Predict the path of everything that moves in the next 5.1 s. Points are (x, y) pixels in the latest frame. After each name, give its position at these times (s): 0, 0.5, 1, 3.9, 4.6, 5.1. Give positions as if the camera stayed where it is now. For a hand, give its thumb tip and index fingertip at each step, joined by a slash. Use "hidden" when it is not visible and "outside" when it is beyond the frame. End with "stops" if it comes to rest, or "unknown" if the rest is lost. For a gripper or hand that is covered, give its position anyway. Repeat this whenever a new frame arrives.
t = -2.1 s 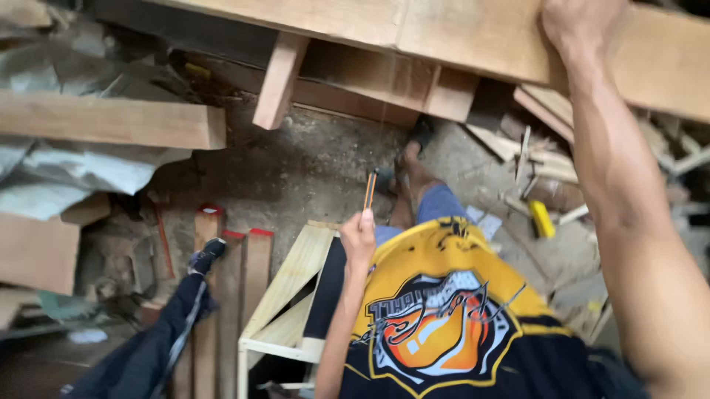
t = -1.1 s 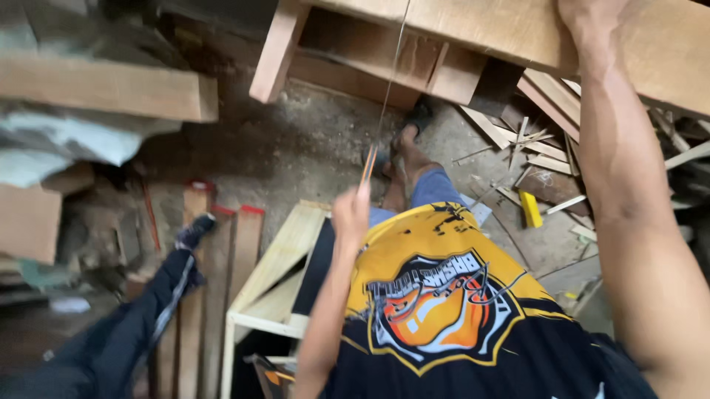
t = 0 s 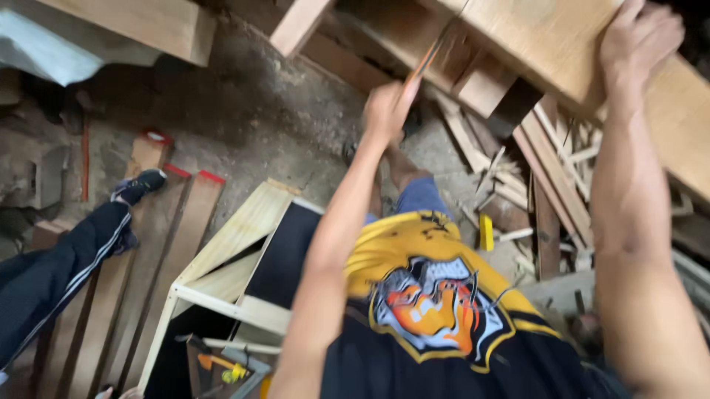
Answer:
hand saw with orange wooden handle: (433, 50) (447, 33) (443, 40) (419, 89) (434, 63) (421, 69)
left hand: (416, 84)/(405, 105) (431, 66)/(415, 96) (430, 70)/(413, 101) (403, 130)/(398, 133) (421, 101)/(404, 123) (407, 115)/(401, 135)
right hand: outside/(646, 19) outside/(641, 18) outside/(638, 16) (645, 8)/(632, 16) unknown

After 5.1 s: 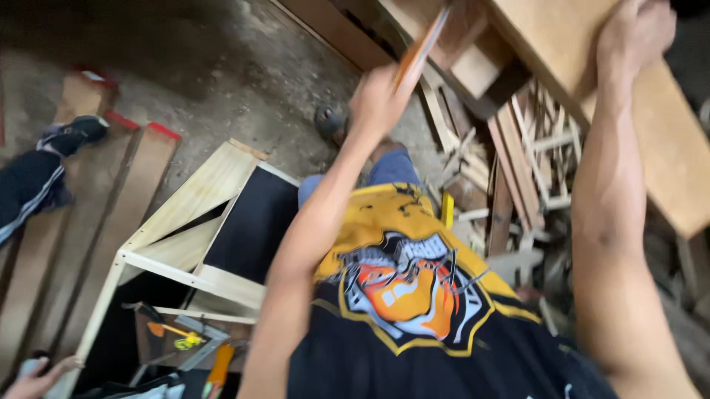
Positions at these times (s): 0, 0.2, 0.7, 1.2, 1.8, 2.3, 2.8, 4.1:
hand saw with orange wooden handle: (434, 30) (364, 128) (368, 132) (372, 113) (430, 42) (440, 37) (427, 57) (433, 43)
left hand: (412, 81)/(400, 103) (347, 157)/(333, 173) (347, 164)/(335, 176) (350, 148)/(336, 154) (405, 80)/(389, 104) (416, 73)/(399, 97) (409, 88)/(396, 107) (413, 76)/(404, 102)

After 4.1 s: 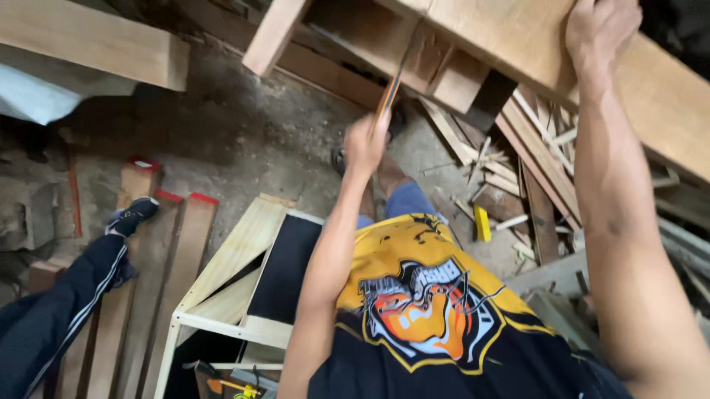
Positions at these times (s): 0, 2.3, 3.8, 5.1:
hand saw with orange wooden handle: (395, 82) (370, 116) (363, 116) (375, 118)
left hand: (384, 115)/(385, 138) (357, 159)/(351, 183) (361, 149)/(364, 131) (364, 158)/(360, 177)
right hand: outside/(596, 4) outside unknown

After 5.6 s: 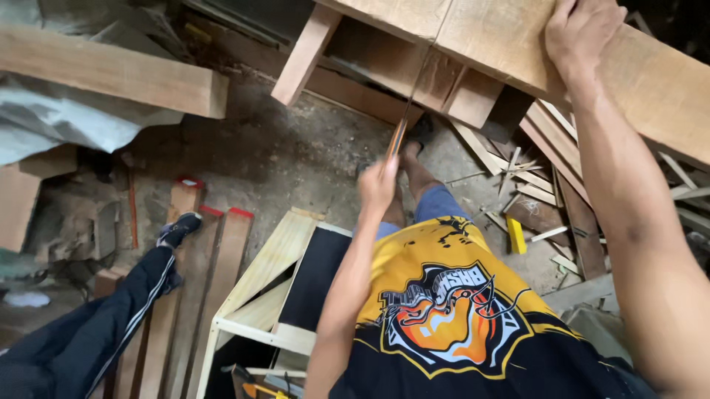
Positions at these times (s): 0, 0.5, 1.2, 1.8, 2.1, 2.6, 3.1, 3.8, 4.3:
hand saw with orange wooden handle: (404, 120) (402, 122) (415, 104) (425, 79) (399, 152) (397, 144) (400, 138) (424, 81) (419, 88)
left hand: (393, 160)/(393, 176) (392, 163)/(394, 168) (409, 136)/(406, 153) (421, 106)/(411, 136) (387, 187)/(384, 203) (387, 175)/(384, 187) (390, 170)/(383, 188) (419, 108)/(413, 134) (412, 121)/(409, 139)
right hand: outside outside outside/(571, 4) outside/(573, 21) outside/(569, 12) outside/(575, 12) outside outside/(578, 12) outside/(573, 7)

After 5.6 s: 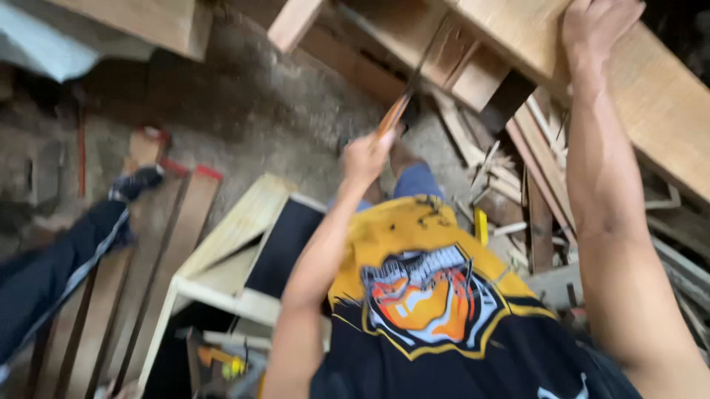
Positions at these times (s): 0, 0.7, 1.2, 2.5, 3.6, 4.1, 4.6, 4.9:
hand saw with orange wooden handle: (405, 98) (425, 67) (440, 39) (384, 129) (428, 46) (426, 44) (427, 47) (379, 135)
left hand: (388, 137)/(384, 154) (408, 106)/(397, 128) (423, 80)/(407, 108) (372, 166)/(362, 180) (416, 86)/(407, 111) (413, 84)/(401, 113) (415, 85)/(396, 115) (366, 162)/(350, 185)
right hand: outside outside/(594, 8) unknown

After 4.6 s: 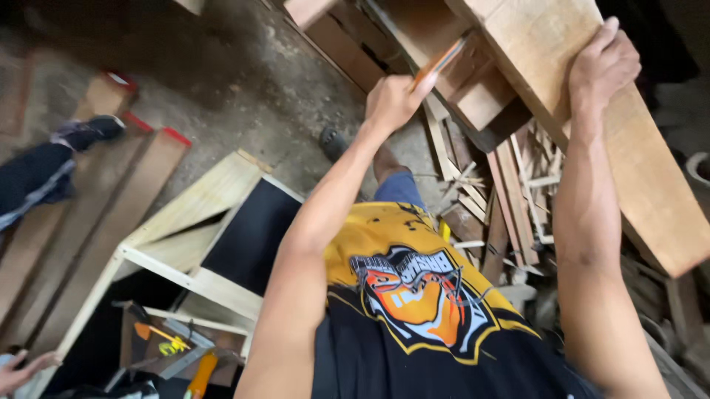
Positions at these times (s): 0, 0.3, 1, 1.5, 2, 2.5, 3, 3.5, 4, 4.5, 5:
hand saw with orange wooden handle: (451, 52) (385, 129) (405, 103) (393, 119) (393, 121) (398, 113) (375, 123) (377, 129) (392, 113) (394, 113) (382, 126)
left hand: (432, 87)/(405, 113) (366, 154)/(344, 174) (384, 131)/(361, 155) (375, 148)/(358, 168) (375, 138)/(368, 154) (377, 138)/(355, 161) (360, 147)/(347, 161) (363, 150)/(346, 166) (375, 138)/(356, 156) (377, 137)/(358, 158) (366, 148)/(350, 168)
right hand: (622, 23)/(603, 44) (637, 34)/(619, 48) (672, 83)/(658, 118) (673, 83)/(664, 116) (675, 82)/(667, 114) (671, 82)/(663, 117) (668, 88)/(659, 120) (670, 84)/(662, 113) (668, 87)/(654, 112) (669, 80)/(652, 113) (658, 87)/(646, 117)

